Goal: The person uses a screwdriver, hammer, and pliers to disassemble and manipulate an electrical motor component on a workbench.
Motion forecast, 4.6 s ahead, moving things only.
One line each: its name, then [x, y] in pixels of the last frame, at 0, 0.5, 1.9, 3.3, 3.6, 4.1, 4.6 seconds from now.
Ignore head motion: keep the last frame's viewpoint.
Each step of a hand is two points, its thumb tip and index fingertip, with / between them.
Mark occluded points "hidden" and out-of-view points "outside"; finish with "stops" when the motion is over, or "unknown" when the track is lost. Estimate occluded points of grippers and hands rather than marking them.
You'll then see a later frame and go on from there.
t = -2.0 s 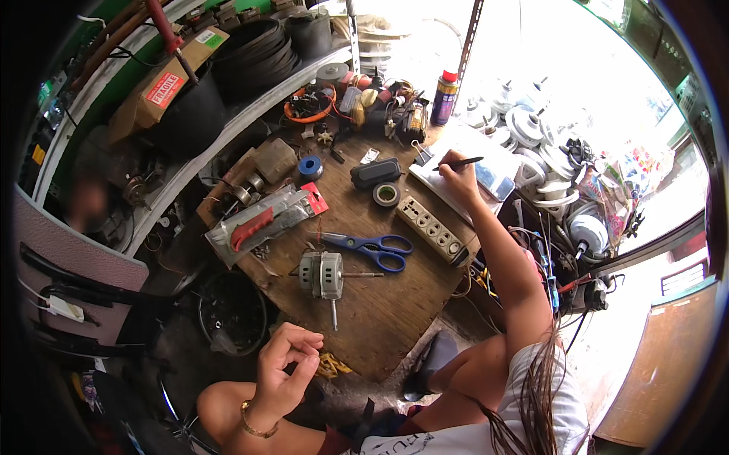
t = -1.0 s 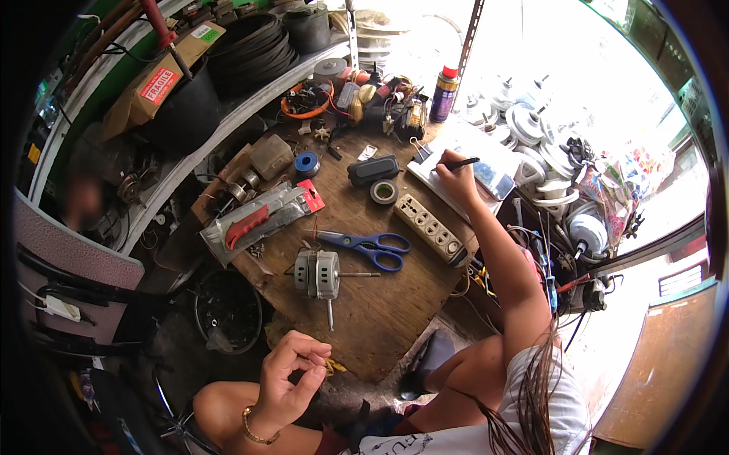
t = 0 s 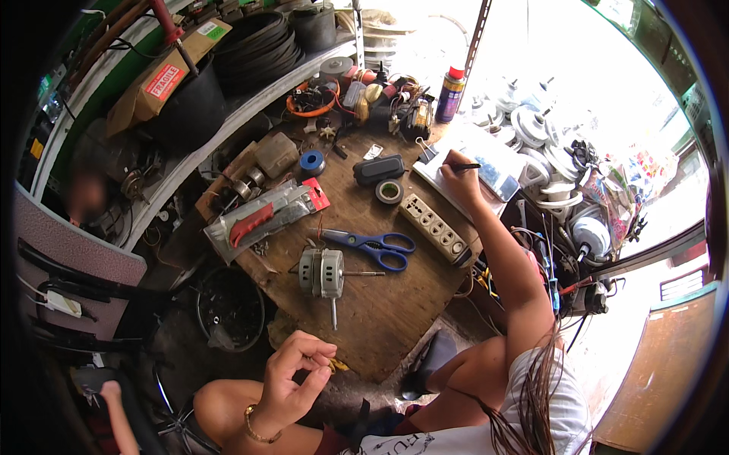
black pen: [460, 167] [436, 170] [436, 203] stops
gray electric fan motor: [321, 273] [321, 273] [322, 282] [306, 287] [306, 287] [306, 287] hidden
blue-handled screwdriver: hidden hidden hidden [542, 272] [554, 269] [504, 329] [427, 313]
left hand: [329, 366]/[330, 350] [307, 352]/[306, 334] [329, 277]/[301, 264] [150, 283]/[127, 274] [174, 272]/[159, 251] [499, 369]/[505, 323] [351, 271]/[319, 232]
right hand: [446, 165]/[447, 167] [433, 182]/[446, 183] [405, 334]/[402, 319] [540, 297]/[548, 296] [567, 281]/[566, 285] [519, 377]/[540, 343] [434, 371]/[437, 337]

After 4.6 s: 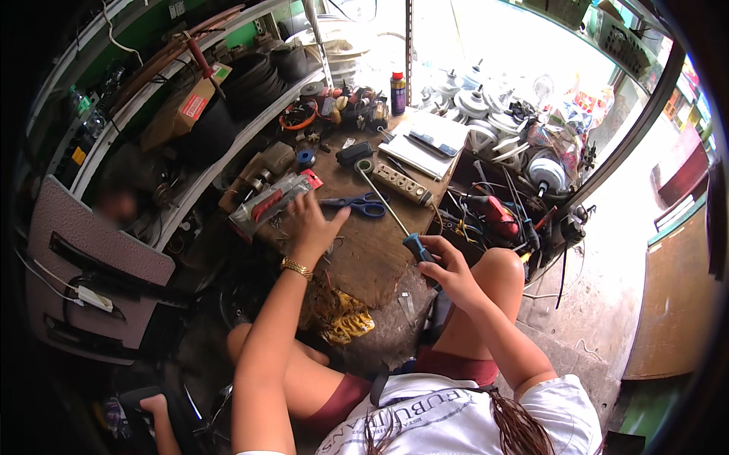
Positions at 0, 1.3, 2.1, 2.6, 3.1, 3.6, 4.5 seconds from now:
blue-handled screwdriver: [404, 231] [390, 279] [401, 254] [367, 225] [384, 219] stops
left hand: [345, 212]/[319, 190] [346, 255]/[332, 237] [346, 246]/[329, 231] [336, 240]/[317, 229] [345, 242]/[333, 218] [341, 242]/[333, 217] [338, 242]/[332, 218]
right hand: [417, 267]/[413, 242] [411, 290]/[404, 282] [425, 276]/[419, 250] [392, 246]/[389, 228] [535, 224]/[533, 220] [474, 275]/[473, 273] [510, 263]/[514, 261]

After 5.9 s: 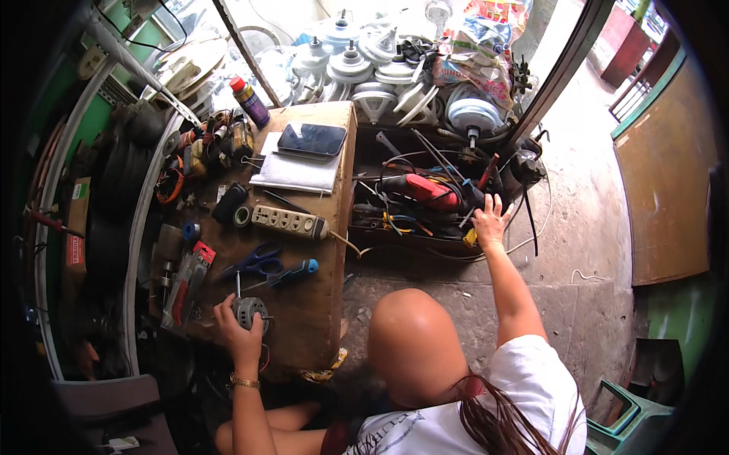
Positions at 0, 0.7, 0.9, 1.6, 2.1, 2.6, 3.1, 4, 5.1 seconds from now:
red electric drill: [425, 191] [421, 190] [415, 189] [423, 191] [416, 187] [404, 145] [400, 136] [411, 142] [411, 142]
right hand: [475, 219]/[478, 217] [442, 210]/[446, 192] [425, 207]/[430, 180] [430, 150]/[439, 137] [417, 206]/[419, 173] [412, 166]/[412, 130] [416, 145]/[408, 117] [440, 190]/[440, 190] [434, 200]/[431, 197]

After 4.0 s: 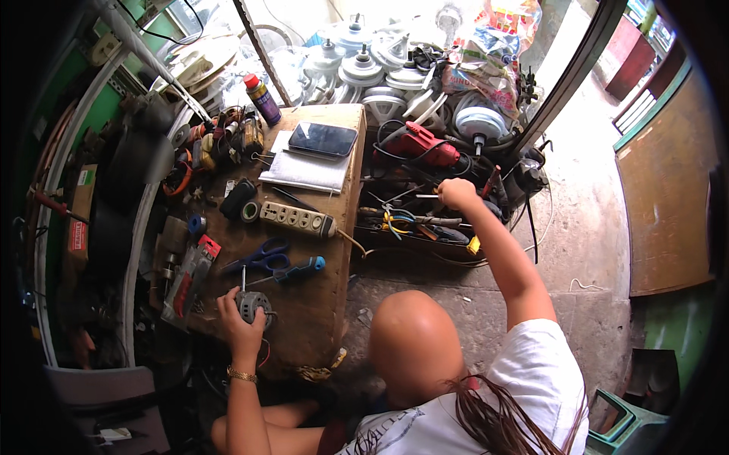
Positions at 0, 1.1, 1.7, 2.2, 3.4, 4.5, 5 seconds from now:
gray electric fan motor: [253, 309] [249, 311] [249, 311] [249, 311] [255, 324] [246, 318] [245, 322]
claw hammer: hidden hidden [413, 126] [277, 263] [271, 295] [264, 287] [263, 284]
small yellow-handled screwdriver: hidden [164, 409] [155, 352] [174, 336] [207, 294] [199, 295] [202, 299]
left hand: [258, 311]/[238, 289] [151, 404]/[141, 403] [155, 361]/[142, 342] [170, 330]/[177, 322] [227, 295]/[224, 292] [214, 296]/[208, 285] [216, 297]/[213, 289]
right hand: [442, 195]/[443, 195] [437, 204]/[433, 202] [405, 159]/[402, 145] [263, 276]/[258, 259] [270, 312]/[252, 290] [260, 302]/[247, 281] [263, 303]/[246, 280]

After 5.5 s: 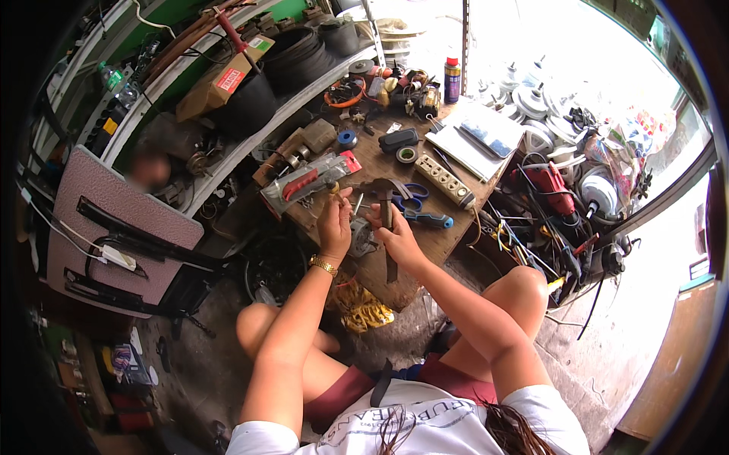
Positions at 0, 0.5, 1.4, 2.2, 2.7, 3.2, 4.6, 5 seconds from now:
gray electric fan motor: [361, 235] [364, 235] [366, 232] [366, 232] [364, 227] [359, 246] [368, 259] [370, 260]
claw hammer: [387, 217] [385, 220] [424, 180] [405, 208] [386, 224] [418, 222] [409, 261] [417, 245]
small yellow-handled screwdriver: [338, 192] [351, 202] [328, 195] [325, 186] [340, 202] [354, 220] [313, 211] [329, 219]
left hand: [348, 203]/[349, 196] [355, 210]/[361, 193] [343, 204]/[343, 193] [338, 206]/[341, 198] [353, 218]/[338, 225] [368, 251]/[357, 223] [331, 224]/[337, 214] [343, 233]/[347, 223]
right hand: [376, 232]/[374, 206] [375, 234]/[372, 207] [409, 186]/[408, 180] [393, 208]/[392, 204] [376, 220]/[375, 211] [407, 209]/[404, 198] [382, 254]/[404, 243] [394, 241]/[413, 227]

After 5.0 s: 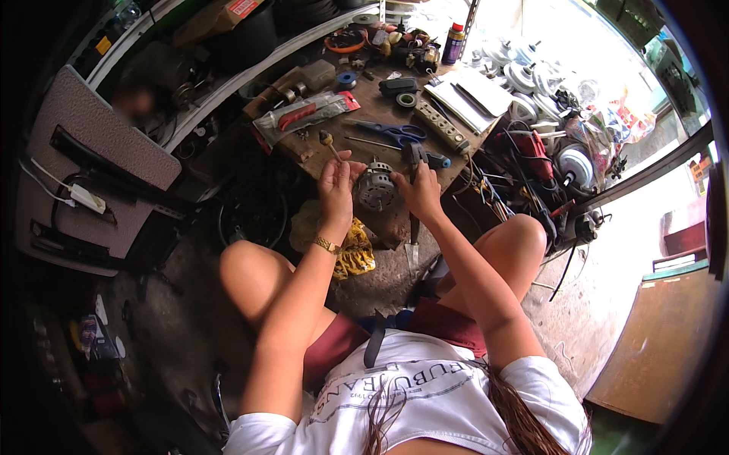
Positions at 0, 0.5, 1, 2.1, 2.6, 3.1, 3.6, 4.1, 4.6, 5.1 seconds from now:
gray electric fan motor: [375, 188] [381, 192] [389, 193] [394, 197] [390, 202] [386, 203] [385, 204] [382, 207] [375, 205] [373, 199]
claw hammer: [415, 182] [410, 183] [417, 184] [405, 182] [398, 188] [401, 188] [398, 199] [397, 200] [395, 198] [394, 193]
small yellow-handled screwdriver: [331, 147] [335, 133] [347, 135] [339, 136] [344, 146] [337, 158] [342, 158] [347, 153] [323, 151] [312, 151]
left hand: [346, 161]/[349, 153] [349, 150]/[356, 143] [358, 153]/[364, 147] [355, 152]/[360, 144] [355, 172]/[355, 164] [356, 177]/[353, 173] [358, 177]/[356, 174] [359, 175]/[356, 170] [350, 174]/[349, 169] [339, 174]/[343, 165]
right hand: [392, 176]/[411, 165] [388, 180]/[395, 160] [408, 167]/[400, 159] [402, 169]/[393, 162] [388, 178]/[380, 170] [394, 176]/[387, 165] [374, 201]/[392, 177] [370, 206]/[387, 175] [371, 202]/[391, 180] [370, 197]/[390, 176]

